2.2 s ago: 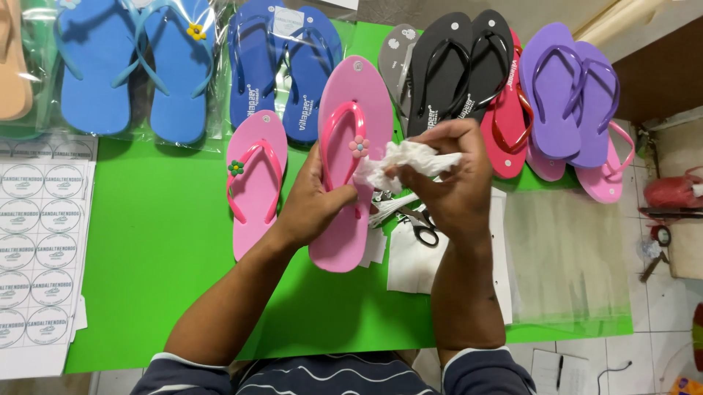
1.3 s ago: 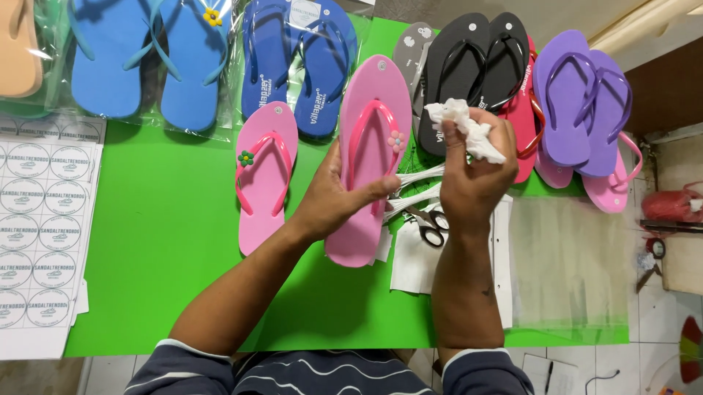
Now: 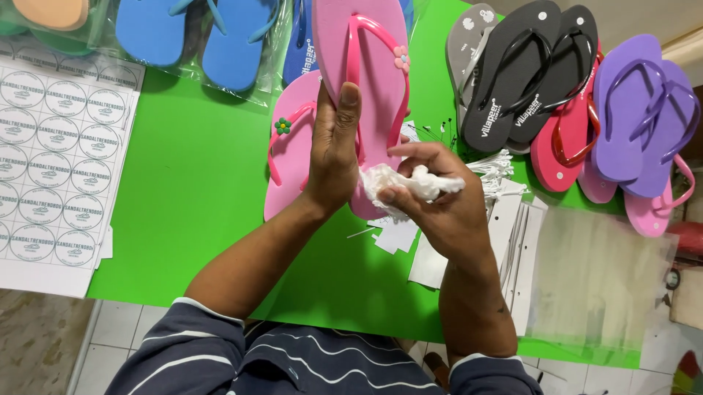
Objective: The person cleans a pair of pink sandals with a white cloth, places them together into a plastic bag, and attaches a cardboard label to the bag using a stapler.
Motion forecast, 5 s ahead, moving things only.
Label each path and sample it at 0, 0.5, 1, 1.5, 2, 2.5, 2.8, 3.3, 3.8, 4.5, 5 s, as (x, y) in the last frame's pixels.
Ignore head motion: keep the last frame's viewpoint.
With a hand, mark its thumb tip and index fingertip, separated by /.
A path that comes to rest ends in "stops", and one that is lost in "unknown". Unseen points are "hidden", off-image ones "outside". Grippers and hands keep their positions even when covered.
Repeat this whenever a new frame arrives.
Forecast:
pink sandal with pale pink flower: (368, 97) (332, 82) (344, 86) (356, 90) (373, 97) (409, 124) (392, 119) (405, 135) (440, 173) (430, 153) (433, 161)
crumpled white cloth: (404, 184) (366, 169) (365, 166) (408, 189) (403, 226) (508, 137) (505, 139) (458, 138) (592, 125) (599, 149) (575, 149)
left hand: (348, 92)/(358, 55) (315, 84)/(311, 52) (328, 82)/(325, 54) (337, 80)/(336, 49) (349, 81)/(366, 69) (445, 182)/(399, 91) (398, 146)/(388, 97) (405, 175)/(406, 106) (432, 219)/(453, 158) (429, 148)/(440, 136) (441, 158)/(444, 158)
right hand: (384, 192)/(394, 154) (362, 181)/(368, 151) (367, 173)/(377, 150) (399, 198)/(403, 174) (397, 236)/(397, 222) (490, 137)/(512, 127) (481, 139)/(509, 120) (445, 141)/(451, 124) (572, 117)/(592, 111) (653, 134)/(599, 116) (626, 130)/(562, 135)

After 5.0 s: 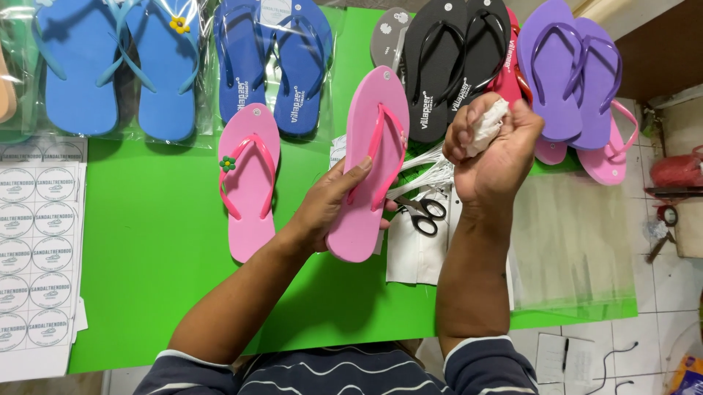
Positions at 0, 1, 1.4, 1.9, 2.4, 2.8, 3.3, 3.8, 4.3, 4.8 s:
pink sandal with pale pink flower: (368, 165) (370, 160) (354, 132) (313, 115) (296, 110) (292, 111) (388, 174) (397, 249) (352, 280) (351, 285)
crumpled white cloth: (485, 125) (400, 115) (375, 150) (347, 165) (358, 171) (357, 210) (420, 156) stops
left hand: (371, 161)/(380, 159) (380, 183)/(371, 151) (378, 176)/(356, 132) (318, 137)/(318, 112) (301, 129)/(309, 112) (281, 124)/(304, 111) (370, 176)/(401, 183) (403, 252)/(401, 227) (355, 266)/(350, 254) (350, 268)/(334, 241)
right hand: (528, 98)/(476, 114) (382, 125)/(408, 110) (359, 164)/(382, 142) (334, 175)/(345, 157) (357, 188)/(358, 165) (360, 222)/(349, 208) (460, 169)/(480, 147) (421, 204)/(410, 200) (379, 250)/(396, 231) (365, 269)/(373, 280)

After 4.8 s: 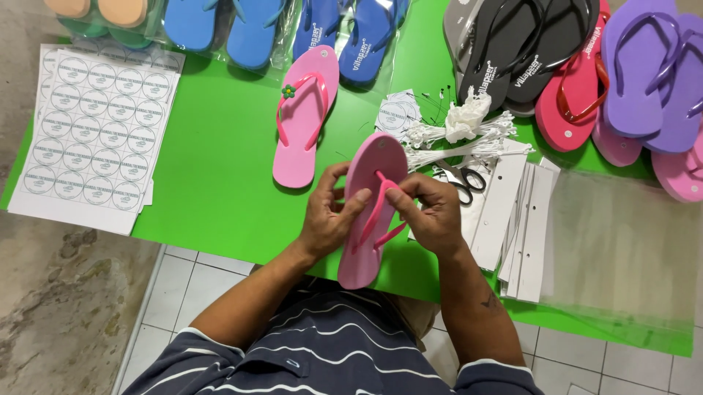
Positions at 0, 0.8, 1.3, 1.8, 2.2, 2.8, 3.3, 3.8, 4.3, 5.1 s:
pink sandal with pale pink flower: (370, 211) (379, 187) (340, 178) (338, 176) (341, 177) (348, 177) stops
pink sandal with green flower: (304, 116) (307, 165) (294, 174) (296, 174) stops
thin black loop tag fastener: hidden hidden hidden hidden hidden hidden hidden hidden (459, 163) (364, 180)
left hand: (373, 193)/(364, 168) (284, 161)/(281, 157) (277, 166)/(265, 160) (305, 189)/(310, 115) (306, 188)/(309, 113) (311, 189)/(316, 115) (285, 150)/(281, 91) (277, 143)/(277, 96) (278, 138)/(271, 126) (314, 168)/(314, 152)
right hand: (387, 191)/(392, 206) (400, 151)/(399, 167) (349, 134)/(356, 151) (329, 211)/(333, 131) (333, 211)/(336, 125) (340, 182)/(359, 124) (398, 127)/(401, 126) (469, 74)/(472, 73) (478, 140)/(486, 143) (400, 179)/(403, 179)

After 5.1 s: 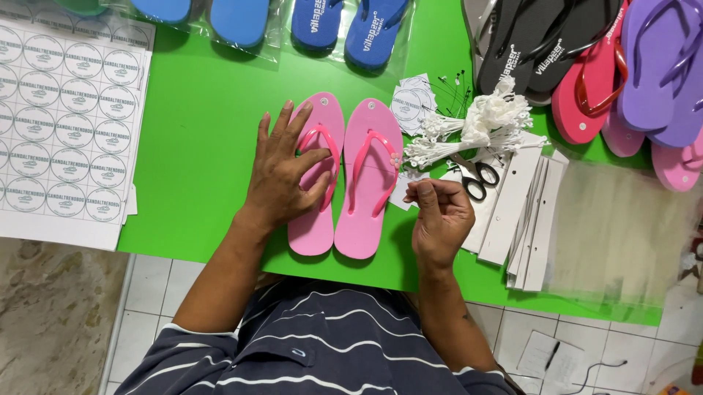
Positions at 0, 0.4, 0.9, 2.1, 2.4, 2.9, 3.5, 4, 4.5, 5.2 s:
thin black loop tag fastener: (384, 183) (370, 172) (348, 161) stops
left hand: (329, 170)/(330, 154) (333, 161)/(328, 161) (342, 166)/(342, 161) (341, 163)/(342, 157) (342, 164)/(342, 160) (343, 164)/(345, 160) stops
right hand: (425, 185)/(426, 183) (411, 183)/(413, 181) (360, 165)/(352, 156) (353, 165)/(356, 161) (352, 166)/(354, 163) (354, 165)/(355, 162) (356, 164)/(357, 161) (358, 164)/(357, 163) (358, 165)/(354, 161) (354, 167)/(354, 155)

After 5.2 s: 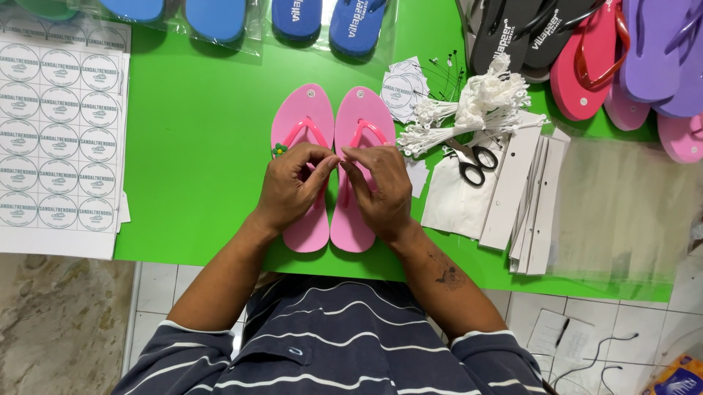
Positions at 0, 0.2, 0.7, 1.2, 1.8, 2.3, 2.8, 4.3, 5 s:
pink sandal with pale pink flower: (358, 170) (358, 170) (358, 170) (358, 170) (358, 170) (358, 170) (353, 153) (393, 11) (393, 11)
pink sandal with green flower: (304, 168) (304, 168) (304, 168) (304, 168) (304, 168) (307, 168) (291, 154) (331, 12) (331, 12)
left hand: (334, 156)/(337, 159) (332, 155)/(334, 160) (333, 154)/(333, 158) (332, 151)/(331, 158) (342, 154)/(340, 156) (366, 175)/(344, 136) (331, 150)/(325, 129) (373, 183)/(358, 134) (352, 172)/(347, 143)
right hand: (343, 161)/(342, 149) (345, 162)/(346, 156) (344, 159)/(346, 157) (346, 157)/(347, 154) (349, 157)/(350, 156) (406, 151)/(398, 134) (427, 157)/(424, 141) (541, 186)/(568, 188) (583, 219)/(582, 222)

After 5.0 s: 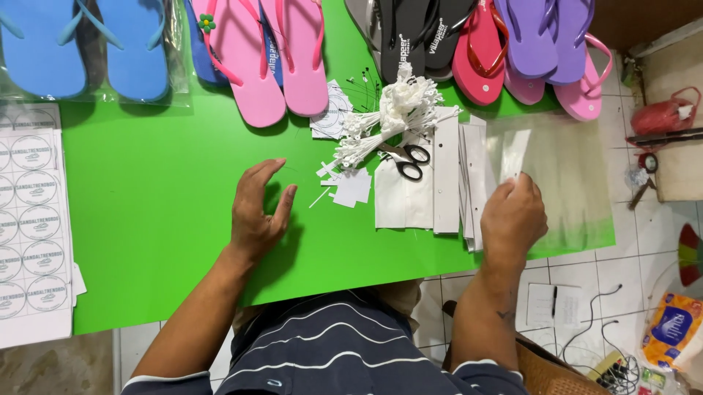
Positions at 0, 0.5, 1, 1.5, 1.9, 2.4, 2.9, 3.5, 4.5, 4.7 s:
pink sandal with pale pink flower: (298, 38) (298, 38) (298, 38) (298, 38) (298, 38) (298, 38) (298, 38) (299, 38) (347, 66) (366, 74)
pink sandal with green flower: (244, 49) (244, 49) (244, 49) (244, 49) (244, 49) (244, 49) (244, 49) (239, 48) (292, 71) (301, 68)
clear plastic bag with white header: (533, 176) (334, 250) (259, 207) (224, 223) (216, 220) (221, 221) stops
left hand: (293, 188)/(280, 162) (183, 166)/(257, 160) (53, 231)/(158, 185) (163, 206)/(49, 185) (219, 218)/(189, 186) (232, 216)/(206, 176) (150, 177)/(87, 148) (276, 116)/(209, 87) (322, 136)/(303, 136) (330, 137)/(312, 135)
right hand: (511, 184)/(513, 187) (372, 219)/(369, 219) (316, 224)/(299, 229) (320, 220)/(302, 227) (305, 221)/(283, 200) (262, 232)/(269, 185) (264, 228)/(270, 182) (291, 95)/(325, 81) (332, 113)/(340, 120) (351, 121)/(353, 127)

